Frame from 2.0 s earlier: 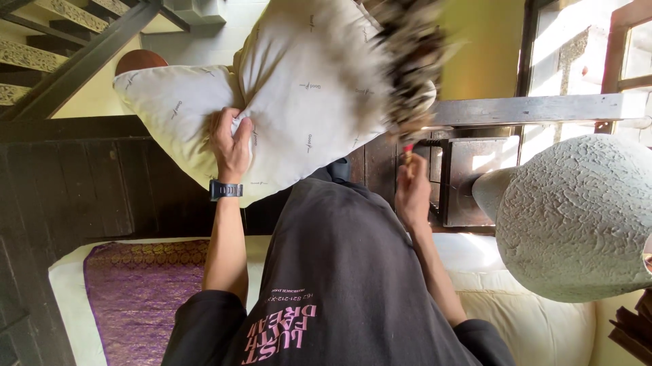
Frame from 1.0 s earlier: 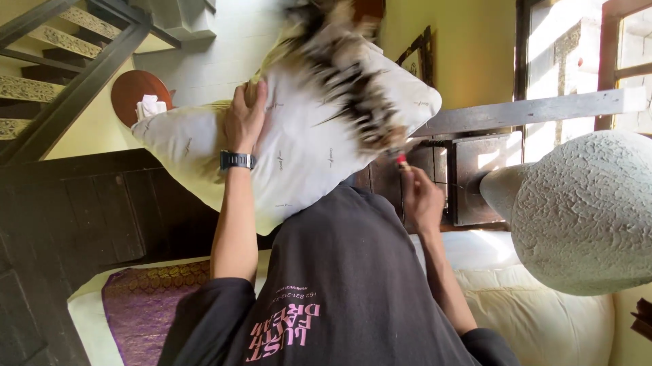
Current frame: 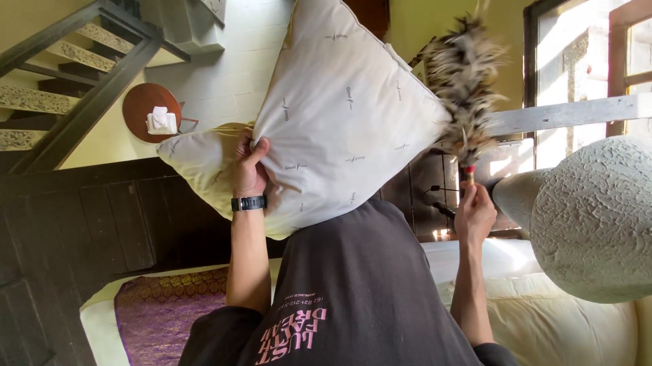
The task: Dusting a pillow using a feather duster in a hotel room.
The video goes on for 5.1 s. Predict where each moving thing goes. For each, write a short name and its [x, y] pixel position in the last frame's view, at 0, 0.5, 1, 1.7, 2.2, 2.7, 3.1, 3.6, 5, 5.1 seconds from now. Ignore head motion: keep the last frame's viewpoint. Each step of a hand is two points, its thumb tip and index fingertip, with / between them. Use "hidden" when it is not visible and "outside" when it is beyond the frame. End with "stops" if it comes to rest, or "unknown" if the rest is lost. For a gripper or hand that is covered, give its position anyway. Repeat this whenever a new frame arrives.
feather duster: [465, 104] [323, 124] [431, 69] [451, 55] [411, 54] [321, 110] [435, 54] [463, 25] [470, 97] [460, 88]
left hand: [264, 141]/[257, 143] [282, 144]/[272, 139] [288, 136]/[274, 151] [289, 139]/[278, 140] [275, 145]/[279, 140] [283, 137]/[271, 146] [259, 117]/[255, 116] [236, 134]/[236, 132] [302, 118]/[277, 112] [300, 117]/[280, 116]
right hand: [470, 186]/[462, 183] [410, 183]/[402, 177] [441, 170]/[438, 165] [470, 156]/[465, 147] [461, 143]/[459, 137] [420, 160]/[417, 153] [472, 159]/[467, 147] [505, 115]/[509, 108] [460, 189]/[450, 189] [446, 187]/[434, 187]

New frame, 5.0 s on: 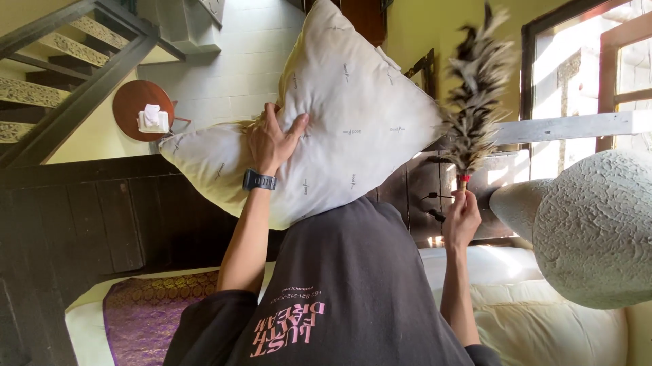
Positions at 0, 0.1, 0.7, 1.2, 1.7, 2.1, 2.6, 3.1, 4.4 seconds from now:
feather duster: [473, 104] [464, 94] [464, 118] [389, 131] [437, 94] [453, 117] [358, 112] [472, 84] [442, 82]
left hand: [308, 118]/[283, 111] [306, 117]/[285, 115] [275, 107]/[277, 120] [278, 103]/[282, 112] [283, 109]/[276, 118] [279, 96]/[267, 94] [307, 103]/[295, 108] [299, 139]/[290, 124] [319, 70]/[313, 68]
right hand: [460, 193]/[450, 193] [447, 191]/[436, 191] [449, 200]/[438, 200] [418, 212]/[413, 208] [428, 183]/[419, 181] [448, 199]/[442, 198] [420, 179]/[416, 171] [463, 171]/[454, 164] [445, 163]/[441, 157]

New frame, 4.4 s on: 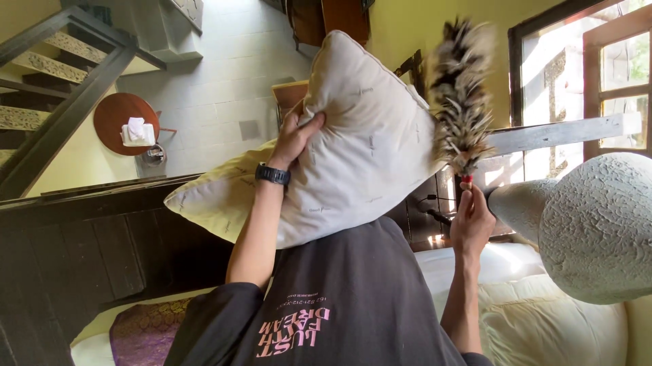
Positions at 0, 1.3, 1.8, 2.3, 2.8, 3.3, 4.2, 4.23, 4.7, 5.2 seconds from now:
feather duster: [461, 110] [425, 117] [369, 99] [473, 111] [450, 111] [334, 137] [440, 120] [451, 123] [343, 151] [437, 93]
left hand: [341, 107]/[331, 102] [303, 70]/[300, 64] [291, 92]/[297, 97] [295, 69]/[286, 54] [323, 118]/[300, 116] [298, 113]/[291, 113] [299, 104]/[288, 89] [301, 106]/[290, 88] [344, 206]/[311, 192] [314, 179]/[314, 181]
right hand: [467, 190]/[462, 183] [440, 203]/[437, 193] [442, 174]/[436, 162] [485, 184]/[479, 178] [463, 184]/[460, 180] [414, 192]/[411, 183] [451, 199]/[448, 195] [458, 199]/[454, 195] [426, 199]/[426, 195] [459, 177]/[453, 171]

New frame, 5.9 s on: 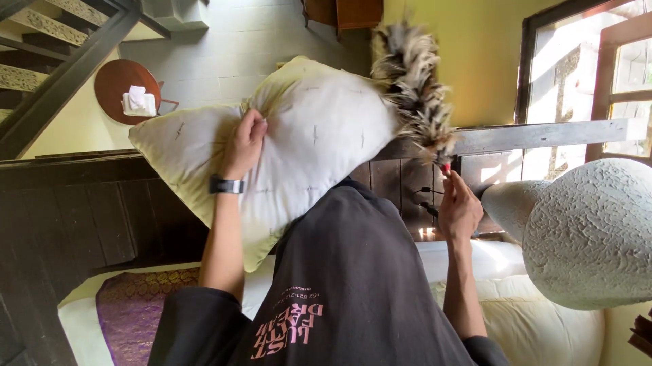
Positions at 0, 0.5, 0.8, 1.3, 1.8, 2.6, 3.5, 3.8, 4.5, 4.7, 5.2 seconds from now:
white pillow: [277, 153] [271, 164] [278, 159] [271, 160] [274, 151] [285, 143] [289, 146] [285, 153] [486, 85] [569, 64] [329, 127]
feather duster: [420, 102] [356, 121] [435, 99] [392, 106] [289, 139] [246, 163] [429, 48] [423, 49] [557, 158] [630, 166] [493, 59]
left hand: [264, 126]/[262, 128] [272, 127]/[265, 134] [265, 125]/[264, 126] [273, 150]/[273, 154] [279, 187]/[276, 195] [294, 218]/[289, 224] [256, 192]/[251, 191] [243, 144]/[233, 132] [232, 13]/outside outside [291, 126]/[269, 91]
right hand: [448, 179]/[448, 174] [402, 195]/[402, 185] [435, 185]/[432, 174] [425, 180]/[419, 171] [386, 178]/[379, 174] [355, 156]/[348, 150] [412, 124]/[410, 123] [400, 132]/[395, 124] outside outside [422, 178]/[410, 154]

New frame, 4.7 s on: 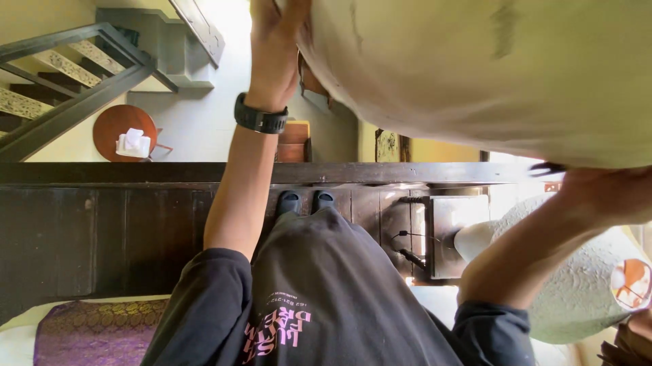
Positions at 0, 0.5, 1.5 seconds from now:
white pillow: [489, 71] [315, 128] [281, 169]
feather duster: [548, 168] [447, 85] [133, 156]
left hand: [302, 5]/outside [282, 124]/[267, 94] [189, 219]/[196, 218]
right hand: [649, 144]/[619, 173] [391, 179]/[382, 161] [214, 249]/[218, 240]

